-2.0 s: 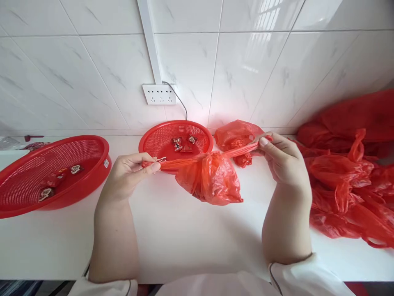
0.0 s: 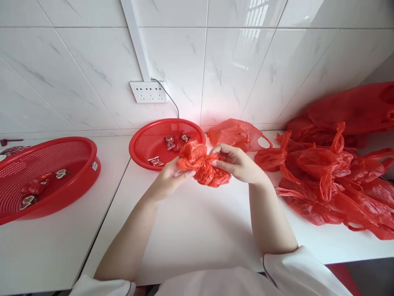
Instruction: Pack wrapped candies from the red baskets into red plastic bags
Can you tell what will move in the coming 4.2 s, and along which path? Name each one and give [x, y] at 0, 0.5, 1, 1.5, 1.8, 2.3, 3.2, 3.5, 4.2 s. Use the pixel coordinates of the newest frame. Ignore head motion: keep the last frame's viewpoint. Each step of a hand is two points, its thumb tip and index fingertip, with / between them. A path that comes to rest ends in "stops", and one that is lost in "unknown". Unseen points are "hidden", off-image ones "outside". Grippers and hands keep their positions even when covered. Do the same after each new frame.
red plastic bag: [202, 164] [178, 158] [182, 161] [194, 152] [197, 163] [195, 163] [190, 191] [189, 196] [187, 207]
left hand: [194, 168]/[196, 152] [152, 145]/[163, 140] [176, 154]/[179, 152] [136, 145]/[138, 144] [177, 174]/[182, 168] [117, 147]/[125, 166] [170, 211]/[175, 200] unknown
right hand: [215, 163]/[213, 161] [221, 149]/[224, 147] [189, 176]/[188, 150] [228, 147]/[228, 145] [221, 153]/[218, 147] [237, 147]/[232, 142] [223, 167]/[216, 163] [213, 209]/[202, 217] [200, 197]/[201, 198]

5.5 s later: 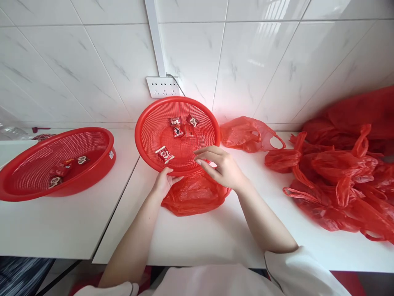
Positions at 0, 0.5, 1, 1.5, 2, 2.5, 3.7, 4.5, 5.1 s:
round red plastic basket: [177, 136] [186, 119] [182, 117] [178, 114] [163, 112] [178, 116] [176, 119] [181, 120] [167, 118]
small red wrapped candy: [178, 132] [193, 162] [194, 169] [194, 165] [192, 184] [184, 190] stops
dark red candy with white logo: [193, 121] [196, 134] [199, 146] [202, 158] [188, 153] [197, 161] [198, 192] stops
red candy with white edges: [164, 154] [179, 161] [177, 160] [174, 159] [167, 156] [176, 160] [174, 159] [193, 165] [198, 165]
small dark red wrapped candy: [175, 122] [186, 151] [186, 154] [184, 156] [177, 154] [186, 158] [185, 158] stops
larger red and yellow candy packet: [188, 131] [197, 145] [194, 143] [190, 142] [181, 139] [191, 143] [190, 144] [191, 145] [184, 142]
left hand: [175, 168]/[178, 163] [183, 175]/[186, 173] [181, 174]/[185, 169] [177, 172]/[178, 164] [172, 169]/[169, 157] [178, 172]/[181, 164] [178, 171]/[180, 163] [179, 172]/[182, 166] [171, 169]/[174, 163]
right hand: [201, 163]/[195, 162] [210, 159]/[206, 157] [193, 182]/[184, 163] [197, 167]/[196, 165] [198, 176]/[195, 178] [195, 172]/[196, 155] [204, 171]/[207, 176] [194, 166]/[191, 164] [199, 164]/[195, 163]

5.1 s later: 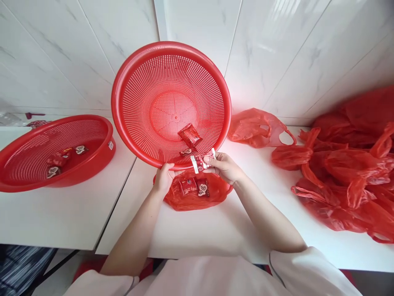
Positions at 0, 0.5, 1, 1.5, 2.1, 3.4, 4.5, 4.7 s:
round red plastic basket: [171, 106] [170, 105] [166, 103] [193, 114] [177, 109] [186, 115] [174, 111] [173, 111]
red candy with white edges: [204, 161] [202, 163] [194, 174] stops
small dark red wrapped candy: [187, 151] [185, 151] [185, 149] [195, 163] [205, 175] [210, 185] stops
larger red and yellow candy packet: [190, 136] [188, 136] [186, 135] [201, 144] [191, 139] [202, 159] [206, 151] [204, 148]
left hand: [174, 163]/[177, 157] [173, 162]/[176, 156] [173, 162]/[174, 152] [183, 169]/[187, 165] [177, 164]/[179, 157] [180, 167]/[184, 163] [173, 164]/[177, 160] [173, 163]/[176, 159]
right hand: [205, 159]/[200, 158] [201, 167]/[201, 165] [205, 164]/[205, 163] [196, 176]/[191, 161] [208, 173]/[205, 169] [205, 156]/[204, 163] [207, 154]/[208, 159] [211, 149]/[210, 155]

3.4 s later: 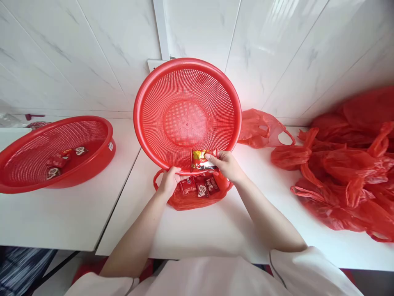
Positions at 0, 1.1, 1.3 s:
round red plastic basket: [187, 116] [175, 112] [174, 112]
larger red and yellow candy packet: [204, 160] [207, 152] [205, 148]
left hand: [182, 167]/[185, 164] [175, 164]/[178, 160] [174, 164]/[177, 159]
right hand: [207, 156]/[206, 163] [208, 155]/[209, 159] [212, 149]/[212, 155]

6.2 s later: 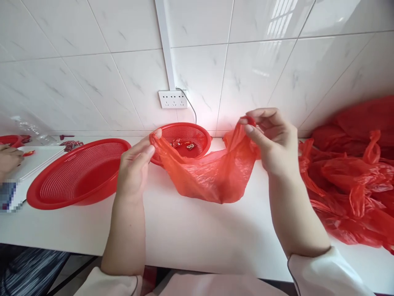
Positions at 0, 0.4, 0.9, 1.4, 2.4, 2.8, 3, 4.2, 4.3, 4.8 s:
red plastic bag: [211, 174] [199, 188] [198, 185] [199, 185] [212, 172] [214, 192] [215, 195] [279, 175] stops
red plastic bag: [237, 138] [237, 138] [237, 138] [237, 138] [237, 138] [237, 138] [237, 138] [237, 138] [237, 138] [249, 132]
left hand: [157, 148]/[160, 136] [213, 160]/[211, 161] [195, 150]/[203, 153] [203, 179]/[208, 175] [177, 167]/[176, 170] [181, 174]/[182, 173] [182, 167]/[184, 162] [183, 168]/[184, 164] [184, 168]/[185, 164] [193, 169]/[194, 165]
right hand: [248, 128]/[248, 118] [206, 154]/[196, 146] [218, 157]/[218, 146] [211, 164]/[207, 161] [244, 155]/[236, 156] [239, 163]/[231, 162] [210, 186]/[211, 175] [260, 147]/[260, 143] [260, 147]/[257, 141] [247, 147]/[242, 145]

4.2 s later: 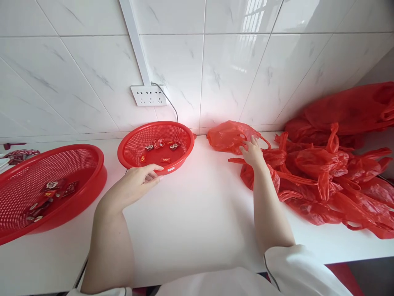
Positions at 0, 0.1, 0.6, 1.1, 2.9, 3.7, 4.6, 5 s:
red plastic bag: [231, 136] [231, 136] [229, 136] [204, 165] [175, 173] [174, 166] [191, 201] [191, 198]
left hand: [162, 177]/[164, 171] [163, 177]/[165, 172] [174, 178]/[175, 172] [189, 175]/[181, 184] [173, 163]/[164, 172] [148, 148]/[159, 151] [185, 181]/[192, 182] [170, 207]/[170, 202]
right hand: [241, 145]/[241, 141] [241, 145]/[239, 139] [230, 147]/[225, 144] [215, 160]/[206, 162] [224, 157]/[228, 159] [219, 148]/[213, 151] [205, 165]/[200, 166] [210, 176]/[206, 173]

